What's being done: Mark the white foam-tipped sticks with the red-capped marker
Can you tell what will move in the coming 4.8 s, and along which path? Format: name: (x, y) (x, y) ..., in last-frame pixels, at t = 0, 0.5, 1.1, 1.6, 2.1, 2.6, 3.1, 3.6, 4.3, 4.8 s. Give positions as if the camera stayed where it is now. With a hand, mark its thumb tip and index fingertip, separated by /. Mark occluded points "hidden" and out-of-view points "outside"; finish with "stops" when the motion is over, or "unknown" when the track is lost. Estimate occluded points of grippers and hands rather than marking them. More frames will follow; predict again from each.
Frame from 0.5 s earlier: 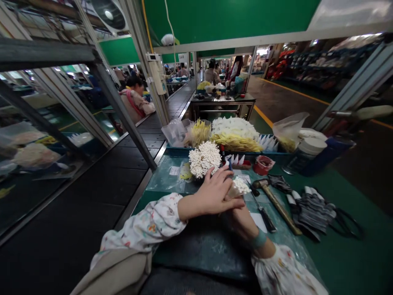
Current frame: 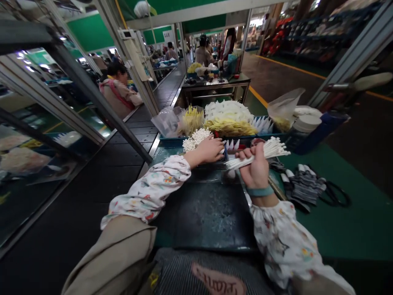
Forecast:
small bundle of white foam-tipped sticks: (261, 153) (232, 142) (221, 139) (213, 139) hidden hidden hidden hidden hidden hidden
left hand: (222, 154)/(221, 150) (210, 152)/(209, 153) (208, 151)/(208, 152) (211, 146)/(212, 136) (214, 141)/(217, 139) (196, 127)/(200, 127) (194, 132)/(198, 136) (185, 134)/(190, 132) (186, 144)/(191, 140) (186, 138)/(191, 137)
right hand: (262, 137)/(254, 154) (243, 129)/(230, 140) (213, 133)/(212, 142) (205, 140)/(207, 142) (211, 136)/(210, 138) (204, 138)/(205, 132) (209, 128)/(207, 127) (211, 132)/(212, 133) (208, 137)/(210, 134) (204, 143)/(208, 132)

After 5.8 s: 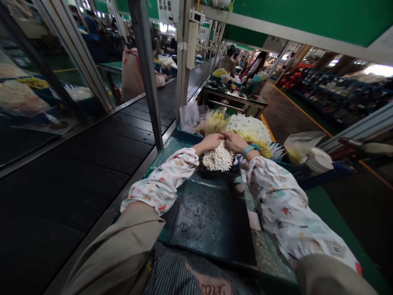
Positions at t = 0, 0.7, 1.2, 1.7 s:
left hand: (220, 139)/(224, 140) (225, 136)/(223, 135) (175, 198)/(178, 198) (144, 290)/(146, 285)
right hand: (226, 140)/(219, 134) (233, 135)/(228, 132) (244, 184)/(232, 171) outside/(160, 281)

